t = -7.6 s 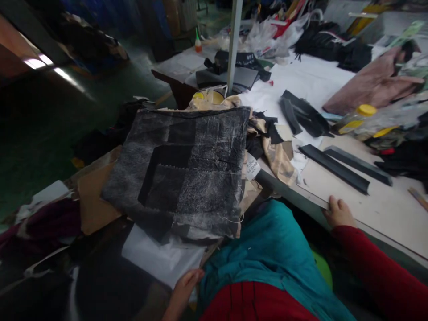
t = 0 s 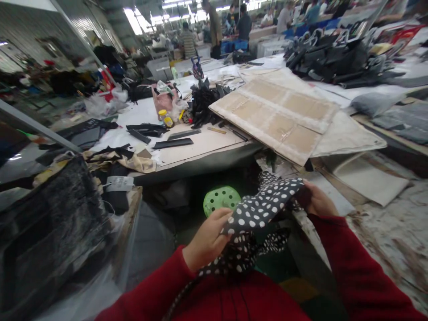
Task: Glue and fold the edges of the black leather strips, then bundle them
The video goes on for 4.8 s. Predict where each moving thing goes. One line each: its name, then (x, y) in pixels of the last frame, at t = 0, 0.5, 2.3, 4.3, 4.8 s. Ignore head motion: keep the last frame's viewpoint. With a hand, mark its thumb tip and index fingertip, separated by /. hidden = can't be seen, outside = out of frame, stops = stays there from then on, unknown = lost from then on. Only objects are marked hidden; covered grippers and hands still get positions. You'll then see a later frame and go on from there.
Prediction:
black polka-dot cloth: (257, 223) (227, 223) (220, 186) (178, 252) hidden
left hand: (234, 228)/(241, 222) (211, 210)/(219, 202) (182, 147)/(183, 152) outside outside
right hand: (304, 181)/(300, 182) (252, 221)/(247, 207) (262, 142)/(260, 146) unknown

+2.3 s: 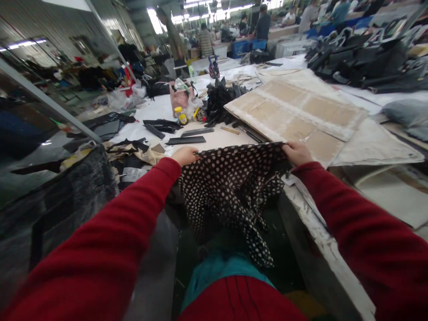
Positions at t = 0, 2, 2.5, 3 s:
black polka-dot cloth: (231, 187) (186, 249) hidden hidden
left hand: (198, 145)/(199, 150) outside outside unknown

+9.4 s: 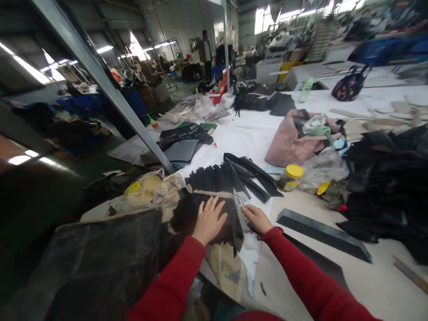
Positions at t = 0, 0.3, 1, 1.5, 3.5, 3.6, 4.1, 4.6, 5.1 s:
tied bundle of black leather strips: (209, 207) (208, 208) (205, 208) (202, 209) (213, 222) stops
white handwritten paper tag: (241, 204) (241, 203) (246, 211) (242, 212) (259, 248) (273, 257) (358, 305) outside outside
left hand: (225, 214)/(225, 202) (225, 215)/(225, 204) (225, 215)/(224, 203) (224, 215)/(224, 204) (255, 255)/(258, 249) unknown
right hand: (242, 208)/(239, 210) (241, 202)/(240, 202) (245, 213)/(245, 211) (239, 218)/(241, 216) (343, 282)/(327, 269) (348, 276)/(332, 263) (370, 298)/(346, 272) outside/(389, 312) (422, 290)/(380, 264)

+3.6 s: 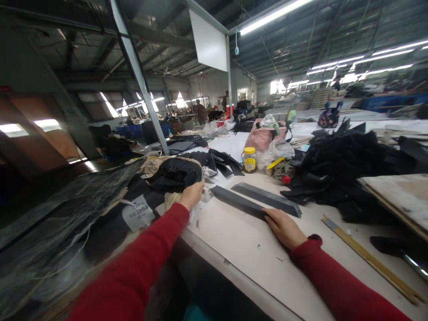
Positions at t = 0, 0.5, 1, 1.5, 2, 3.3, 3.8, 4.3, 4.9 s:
white handwritten paper tag: (209, 195) (233, 186) (259, 216) (261, 211) (271, 207) (352, 120) hidden hidden hidden
right hand: (266, 217)/(260, 212) (265, 213)/(260, 205) (274, 215)/(264, 207) (292, 194)/(281, 193) (279, 207)/(276, 209) (348, 121)/(360, 125) (277, 155)/(276, 155) (251, 197)/(250, 187) (243, 209)/(238, 202)

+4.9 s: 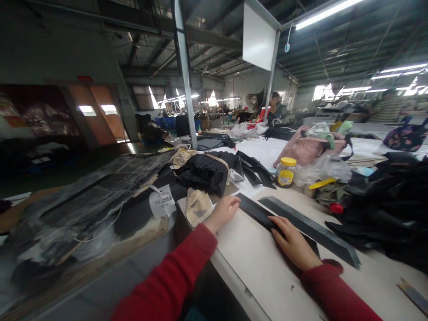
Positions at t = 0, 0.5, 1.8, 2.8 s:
tied bundle of black leather strips: (204, 172) (204, 172) (204, 172) (216, 176)
left hand: (239, 205)/(242, 203) (188, 189)/(188, 185) unknown
right hand: (274, 230)/(268, 219) (272, 234)/(266, 222) (242, 230)/(237, 222) (206, 222)/(203, 216)

